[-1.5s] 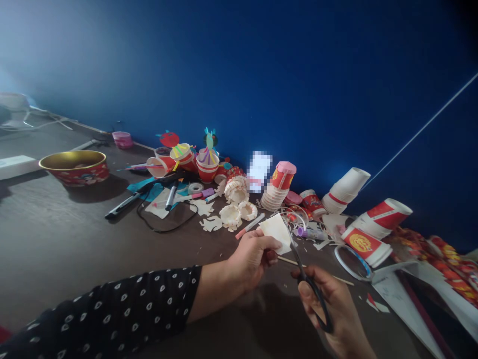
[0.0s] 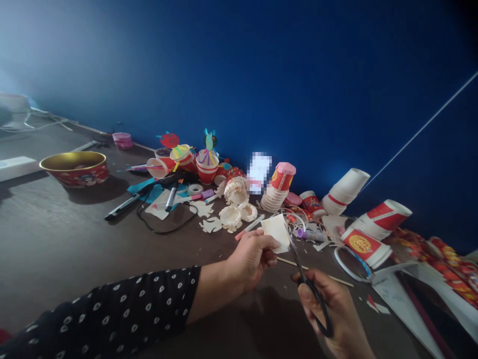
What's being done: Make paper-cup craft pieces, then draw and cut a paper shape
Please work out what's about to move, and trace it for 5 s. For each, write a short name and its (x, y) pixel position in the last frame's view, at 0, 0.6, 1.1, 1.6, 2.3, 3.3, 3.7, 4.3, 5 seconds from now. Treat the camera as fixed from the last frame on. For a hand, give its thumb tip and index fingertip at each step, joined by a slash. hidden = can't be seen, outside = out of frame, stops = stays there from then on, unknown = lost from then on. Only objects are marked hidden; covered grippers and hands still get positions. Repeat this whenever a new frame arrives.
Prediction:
white paper piece: (276, 232) (276, 232) (278, 234) (281, 240) (281, 241) (283, 242) (283, 242) (280, 247) (284, 253)
left hand: (278, 245)/(268, 239) (277, 245)/(268, 238) (282, 241)/(278, 237) (287, 247)/(283, 242) (288, 248)/(285, 245) (290, 249)/(284, 247) (290, 249)/(283, 247) (283, 238)/(277, 238) (286, 244)/(280, 239)

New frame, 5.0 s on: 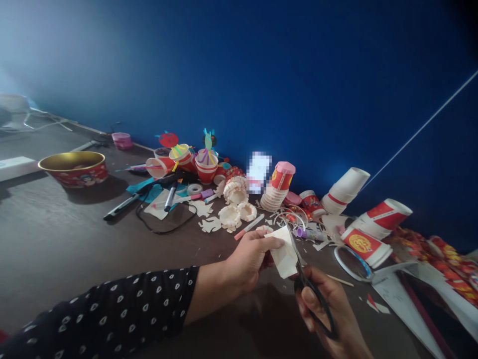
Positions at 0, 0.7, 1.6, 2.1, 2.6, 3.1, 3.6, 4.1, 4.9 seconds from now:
white paper piece: (283, 252) (283, 252) (285, 244) (285, 245) (286, 242) (286, 240) (292, 235) stops
left hand: (285, 243)/(279, 238) (287, 243)/(280, 240) (295, 256)/(294, 250) (294, 261)/(295, 253) (295, 259)/(291, 254) (294, 256)/(285, 252) (286, 247)/(276, 243) (281, 241)/(277, 235) (280, 236)/(273, 227)

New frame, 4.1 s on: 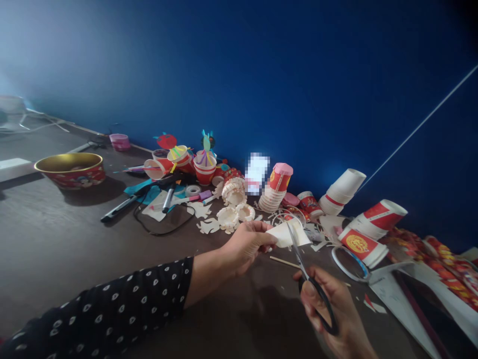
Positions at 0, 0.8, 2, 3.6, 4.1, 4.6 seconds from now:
left hand: (278, 241)/(274, 236) (277, 237)/(270, 228) (285, 241)/(273, 246) (282, 240)/(268, 243) (281, 236)/(276, 243) (283, 240)/(276, 248)
right hand: (304, 281)/(295, 283) (301, 281)/(292, 284) (301, 279)/(294, 281) (292, 294)/(290, 290) (296, 290)/(293, 283) (293, 290)/(291, 283)

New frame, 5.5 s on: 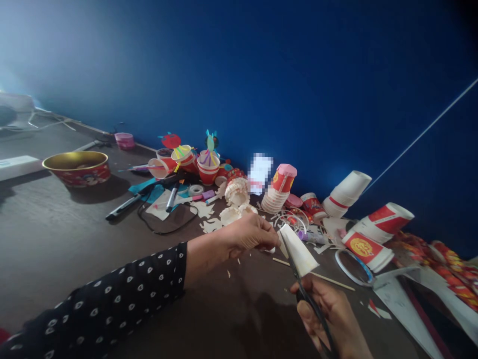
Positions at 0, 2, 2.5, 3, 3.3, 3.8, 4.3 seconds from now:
white paper piece: (298, 251) (303, 254) (304, 253) (305, 252) (306, 251) (301, 247) (300, 238)
black-handled scissors: (301, 287) (305, 287) (307, 286) (308, 284) (307, 284) (307, 284) (312, 283)
right hand: (293, 298)/(291, 296) (297, 298)/(293, 291) (300, 298)/(294, 294) (301, 295)/(296, 291) (301, 295)/(296, 291) (301, 297)/(296, 292) (317, 301)/(304, 295)

